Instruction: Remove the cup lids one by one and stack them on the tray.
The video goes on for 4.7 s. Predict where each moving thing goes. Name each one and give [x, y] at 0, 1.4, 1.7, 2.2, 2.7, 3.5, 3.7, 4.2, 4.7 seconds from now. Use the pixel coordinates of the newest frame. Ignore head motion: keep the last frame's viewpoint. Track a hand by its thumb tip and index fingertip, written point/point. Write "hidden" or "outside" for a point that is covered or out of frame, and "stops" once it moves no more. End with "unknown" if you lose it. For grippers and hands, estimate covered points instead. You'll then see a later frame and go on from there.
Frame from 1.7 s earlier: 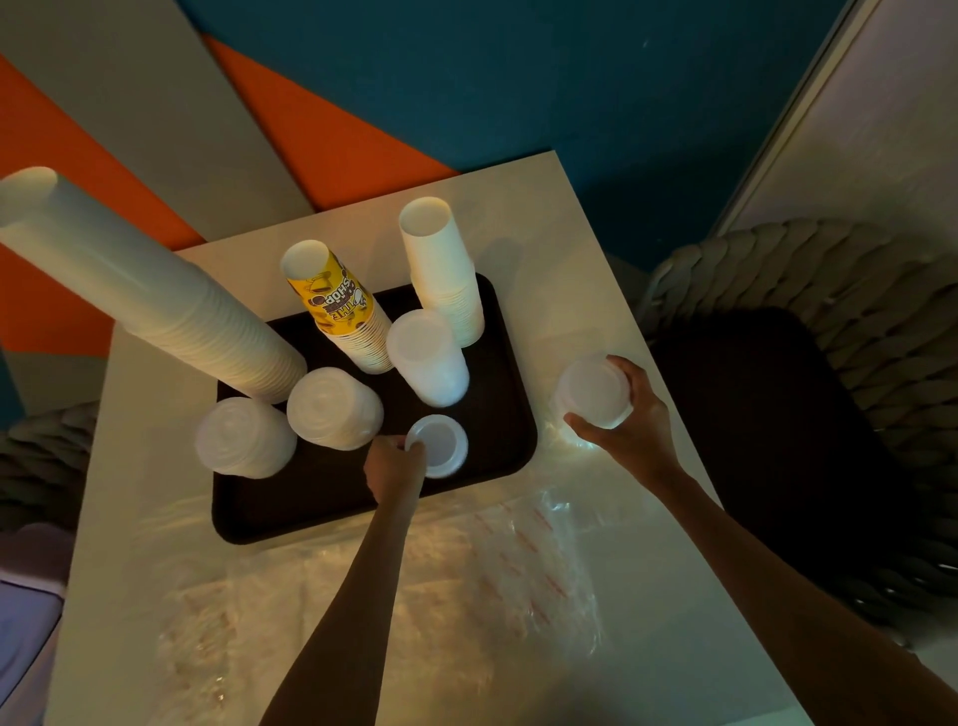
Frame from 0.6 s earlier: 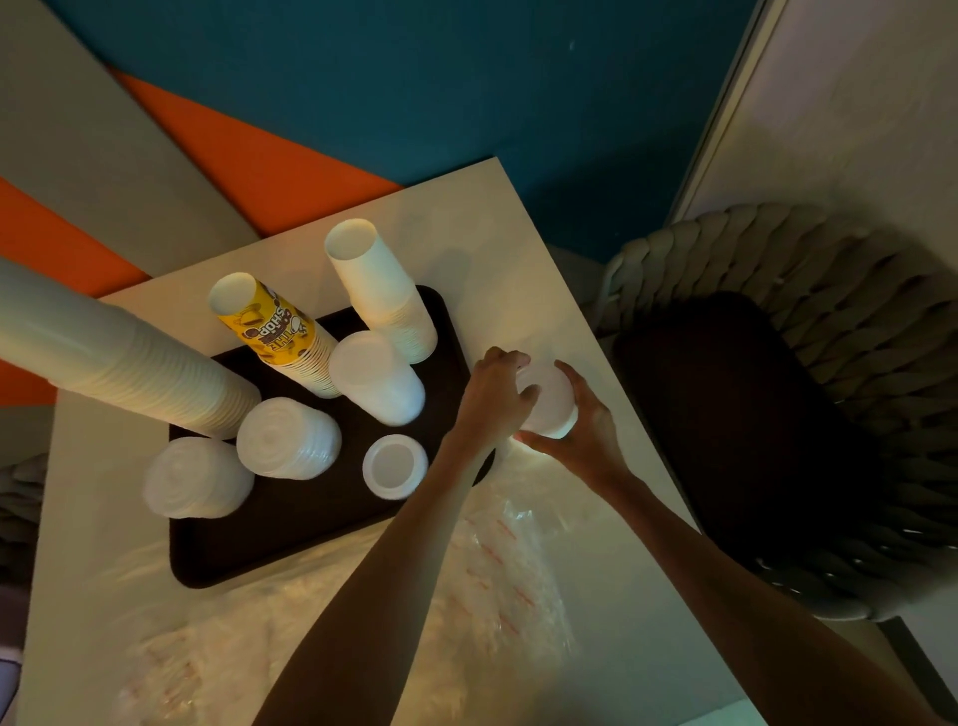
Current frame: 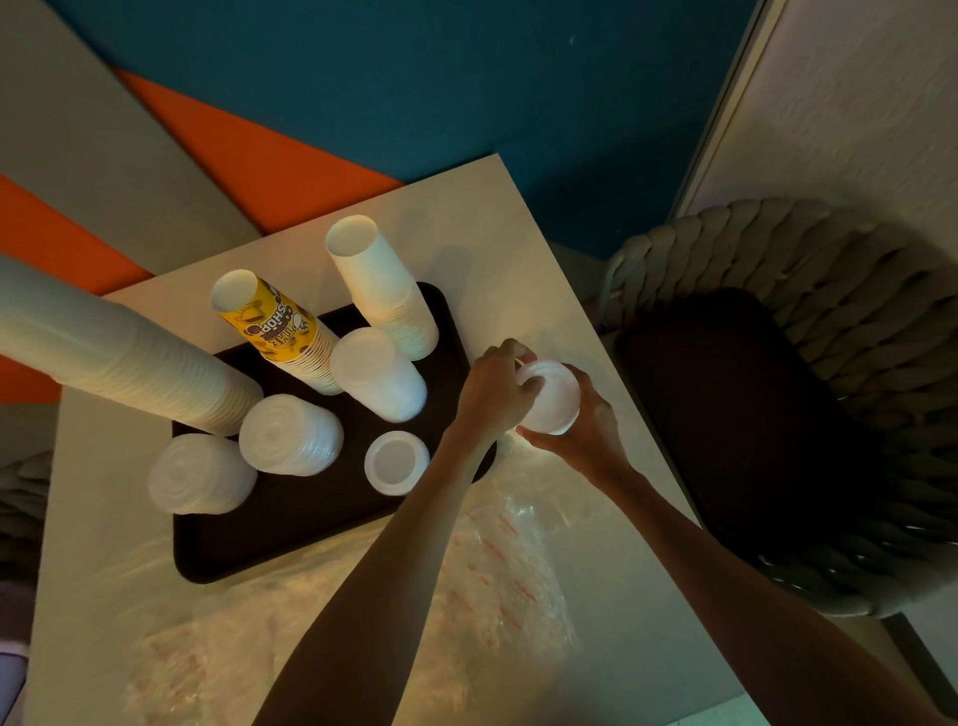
white plastic cup lid: [548, 397] [385, 460] [389, 462] [391, 458] [391, 458] [391, 458] [391, 458] [391, 458] hidden
white plastic cup lid: hidden [540, 398] [540, 398] [540, 398] [540, 398] [540, 394] [543, 396] [486, 398] [382, 451]
left hand: [542, 370]/[528, 349] [371, 452]/[363, 451] [390, 443]/[354, 433] [433, 456]/[361, 427] [508, 392]/[500, 372] [531, 383]/[521, 364] [533, 379]/[521, 357] [463, 383]/[456, 377] [364, 446]/[358, 446]

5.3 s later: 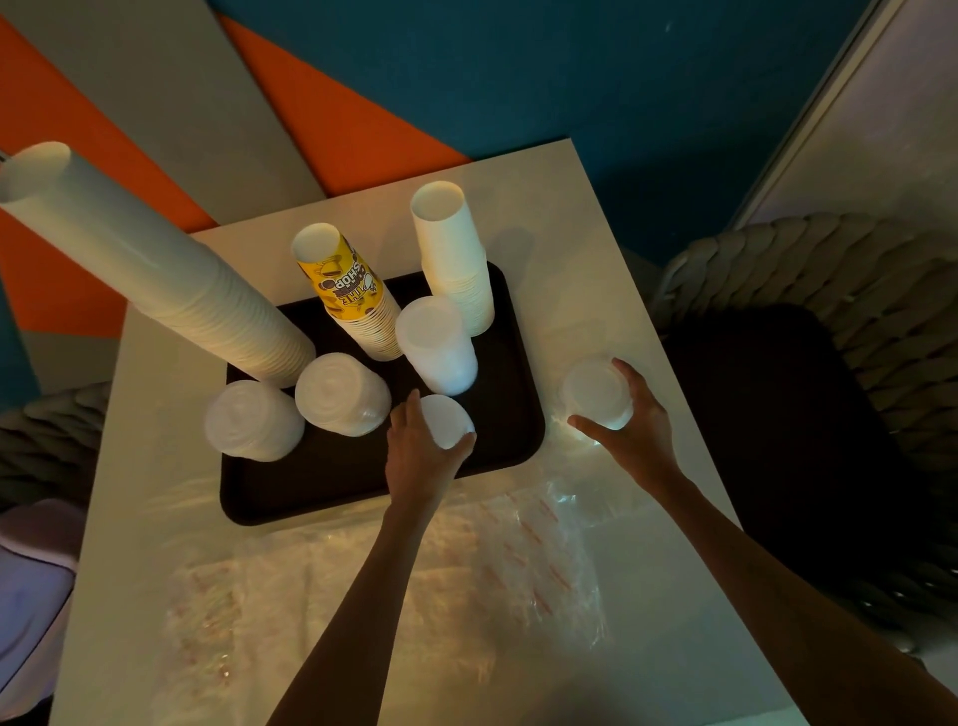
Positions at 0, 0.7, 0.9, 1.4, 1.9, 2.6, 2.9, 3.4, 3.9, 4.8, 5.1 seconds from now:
white plastic cup lid: [597, 392] [597, 392] [597, 392] [597, 392] [595, 392] [600, 394] [599, 383] [448, 409] [432, 420] stops
left hand: [476, 433]/[414, 388] [497, 415]/[454, 375] [549, 377]/[534, 356] [587, 373]/[552, 363] [587, 390]/[559, 357] [591, 375]/[573, 359] [584, 362]/[569, 357] [427, 401]/[416, 401] [409, 407]/[404, 410] [504, 406]/[459, 367] [574, 373]/[556, 355]
right hand: [566, 421]/[609, 361] [564, 425]/[625, 349] [568, 425]/[630, 352] [565, 421]/[622, 361] [566, 420]/[618, 359] [568, 425]/[615, 367] [570, 423]/[612, 371] [560, 424]/[610, 366] [566, 420]/[607, 367] [564, 428]/[615, 361] [570, 431]/[616, 369]

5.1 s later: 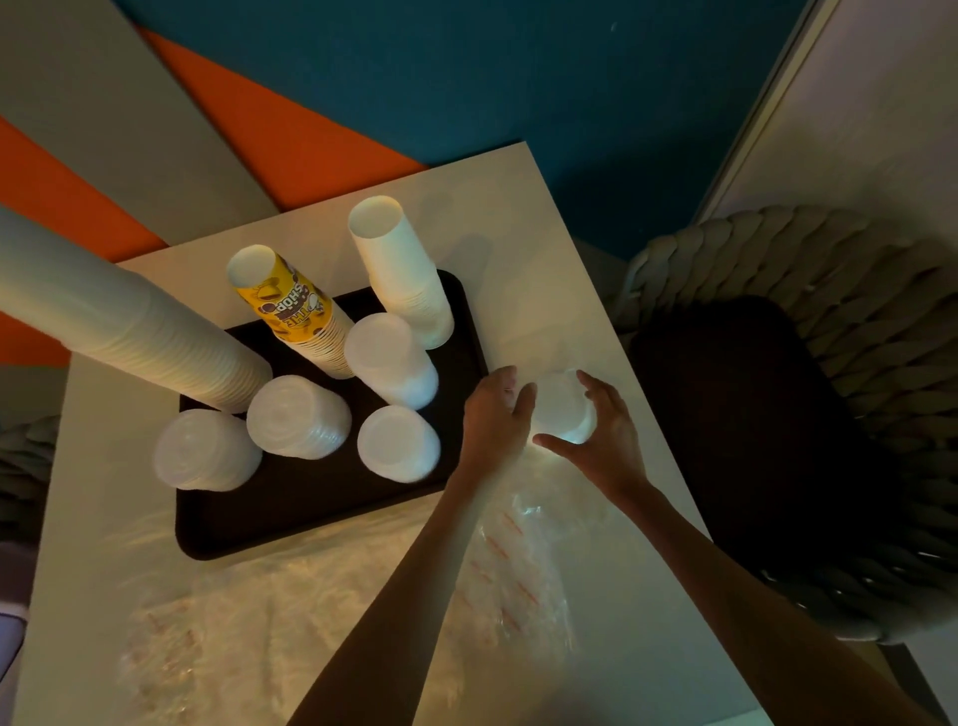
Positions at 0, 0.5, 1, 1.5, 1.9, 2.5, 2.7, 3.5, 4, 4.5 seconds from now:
white plastic cup lid: [558, 406] [558, 406] [560, 408] [556, 406] [525, 389] [386, 435] [388, 437] [399, 433] [392, 438] [392, 438]
left hand: [530, 383]/[514, 365] [548, 403]/[524, 374] [557, 397]/[556, 362] [556, 387]/[557, 369] [505, 367]/[501, 359] [358, 425]/[348, 420] [362, 423]/[356, 421] [432, 444]/[364, 393] [509, 392]/[492, 368] [542, 393]/[516, 377]
right hand: [532, 441]/[575, 375] [535, 436]/[575, 380] [535, 436]/[571, 381] [535, 439]/[565, 388] [533, 447]/[569, 383] [529, 432]/[565, 378] [530, 432]/[565, 379] [530, 432]/[563, 378] [553, 403]/[590, 377] [568, 394]/[586, 391]

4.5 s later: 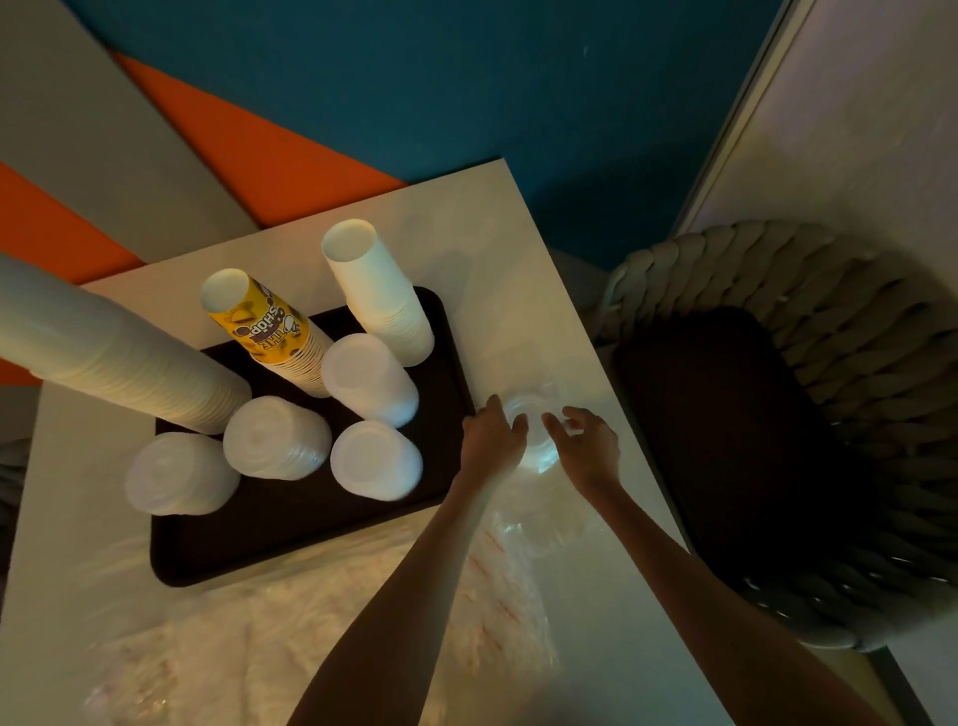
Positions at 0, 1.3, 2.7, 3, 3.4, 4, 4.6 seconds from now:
clear plastic bag: [534, 434] [498, 468] [495, 481] [526, 452] [499, 476] [518, 468] [514, 469]
white plastic cup lid: [533, 425] [494, 457] [479, 482] [517, 452] [497, 466] [510, 464] [501, 471]
left hand: [520, 410]/[495, 393] [496, 450]/[471, 407] [461, 451]/[462, 483] [432, 430]/[452, 454] [438, 426]/[438, 483] [435, 443]/[449, 468] [487, 464]/[467, 430]
right hand: [546, 410]/[564, 407] [508, 405]/[527, 432] [507, 424]/[493, 422] [569, 415]/[557, 429] [541, 420]/[537, 434] [562, 417]/[554, 432] [556, 416]/[553, 425]

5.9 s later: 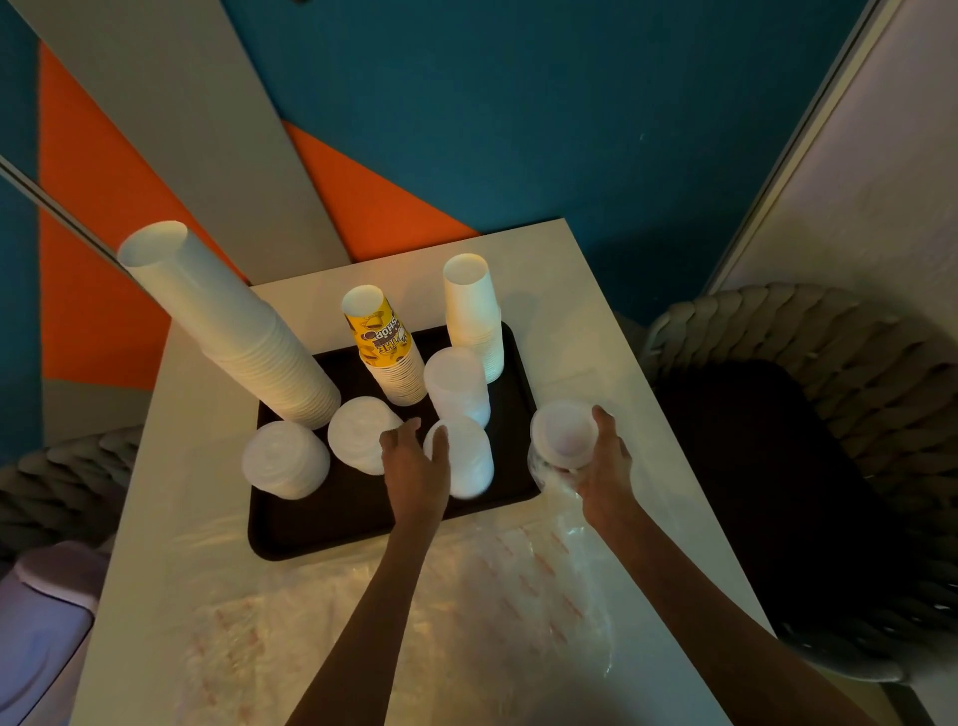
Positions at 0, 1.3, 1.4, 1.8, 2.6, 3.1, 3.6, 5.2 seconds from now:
clear plastic bag: [563, 452] [554, 461] [553, 462] [548, 458] [547, 443] [546, 437] [548, 437] [458, 533]
white plastic cup lid: [564, 433] [547, 448] [547, 447] [525, 437] [454, 442] [458, 438] [459, 435] [452, 442]
left hand: [445, 427]/[418, 417] [541, 441]/[522, 418] [540, 440]/[524, 420] [504, 431]/[478, 415] [481, 442]/[418, 404] [492, 462]/[433, 409] [492, 447]/[435, 401] [484, 581]/[440, 494]
right hand: [585, 410]/[592, 424] [567, 402]/[563, 415] [572, 414]/[567, 418] [564, 417]/[562, 420] [568, 406]/[563, 413] [574, 400]/[567, 407] [576, 397]/[567, 402] [472, 483]/[477, 488]

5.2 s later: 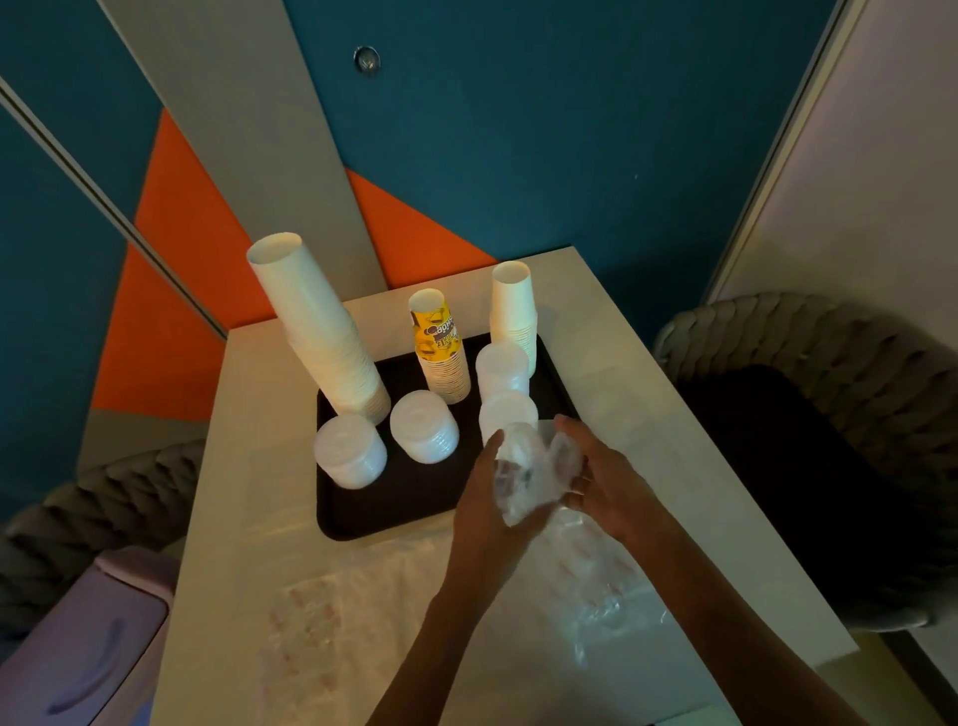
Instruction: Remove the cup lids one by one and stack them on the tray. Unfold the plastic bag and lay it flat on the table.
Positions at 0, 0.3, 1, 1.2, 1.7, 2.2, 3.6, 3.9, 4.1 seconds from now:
clear plastic bag: [534, 469] [506, 478] [520, 542] [505, 532] [422, 529] [395, 542] [462, 495] [449, 490] [436, 497]
left hand: [563, 502]/[518, 435] [507, 493]/[477, 460] [447, 551]/[450, 539] [440, 549]/[440, 528] [350, 507]/[389, 525] [289, 519]/[301, 549] [400, 429]/[414, 442] [372, 447]/[388, 449] [375, 435]/[361, 418]
right hand: [545, 423]/[544, 437] [542, 436]/[528, 447] [590, 461]/[588, 494] [572, 473]/[553, 483] [472, 552]/[468, 527] [488, 524]/[485, 502] [530, 438]/[505, 439] [508, 436]/[492, 434] [476, 442]/[461, 440]

